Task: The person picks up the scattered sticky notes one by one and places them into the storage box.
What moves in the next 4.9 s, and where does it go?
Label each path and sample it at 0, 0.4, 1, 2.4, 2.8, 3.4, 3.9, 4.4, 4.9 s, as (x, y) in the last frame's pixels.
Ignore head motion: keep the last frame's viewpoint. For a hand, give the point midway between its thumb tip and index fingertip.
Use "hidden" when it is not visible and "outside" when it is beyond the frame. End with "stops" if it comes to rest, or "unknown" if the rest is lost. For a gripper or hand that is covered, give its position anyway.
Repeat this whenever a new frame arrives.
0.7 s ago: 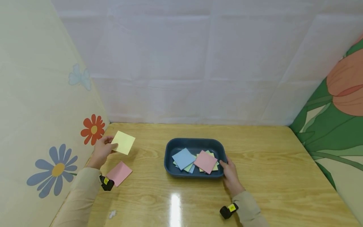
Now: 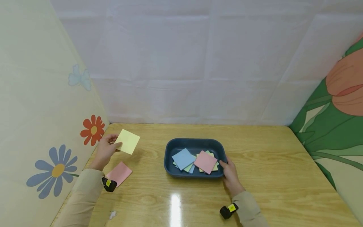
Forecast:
yellow sticky note pad: (127, 142) (133, 141) (140, 140) (162, 147) (165, 148) (171, 149) (176, 152) (180, 153) (183, 156)
left hand: (120, 140) (126, 139) (134, 139) (157, 144) (161, 144) (168, 146) (174, 148) (179, 150) (181, 152)

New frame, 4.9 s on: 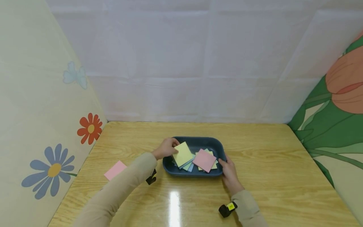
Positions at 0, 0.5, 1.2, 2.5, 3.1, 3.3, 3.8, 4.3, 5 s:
left hand: (180, 151) (180, 150) (182, 148) (180, 146) (174, 146) (172, 146) (165, 147) (159, 150) (147, 155)

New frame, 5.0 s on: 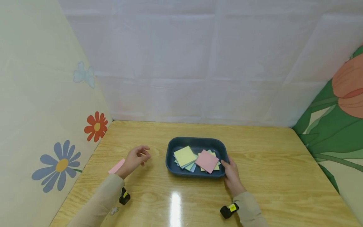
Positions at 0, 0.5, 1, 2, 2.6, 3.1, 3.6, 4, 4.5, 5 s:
left hand: (151, 154) (142, 157) (135, 159) (124, 164) (122, 167) (121, 171) (121, 171) (121, 169) (119, 168) (118, 166)

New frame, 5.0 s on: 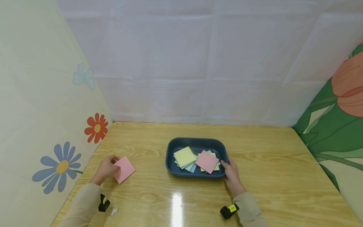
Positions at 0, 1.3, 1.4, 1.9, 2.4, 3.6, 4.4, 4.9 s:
pink sticky note pad: (123, 170) (128, 166) (128, 165) (130, 162) (131, 160) (140, 157) (152, 153) (161, 150)
left hand: (118, 167) (123, 162) (124, 161) (125, 158) (126, 156) (135, 152) (148, 148) (157, 145)

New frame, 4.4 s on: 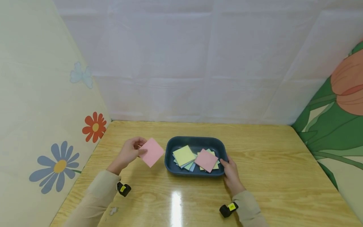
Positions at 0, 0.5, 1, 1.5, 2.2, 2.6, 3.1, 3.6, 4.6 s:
pink sticky note pad: (151, 153) (160, 149) (168, 148) (179, 148) (193, 151) (198, 153) (203, 157) (206, 158) (206, 158)
left hand: (147, 148) (156, 144) (165, 143) (177, 143) (192, 147) (199, 149) (204, 152) (207, 152) unknown

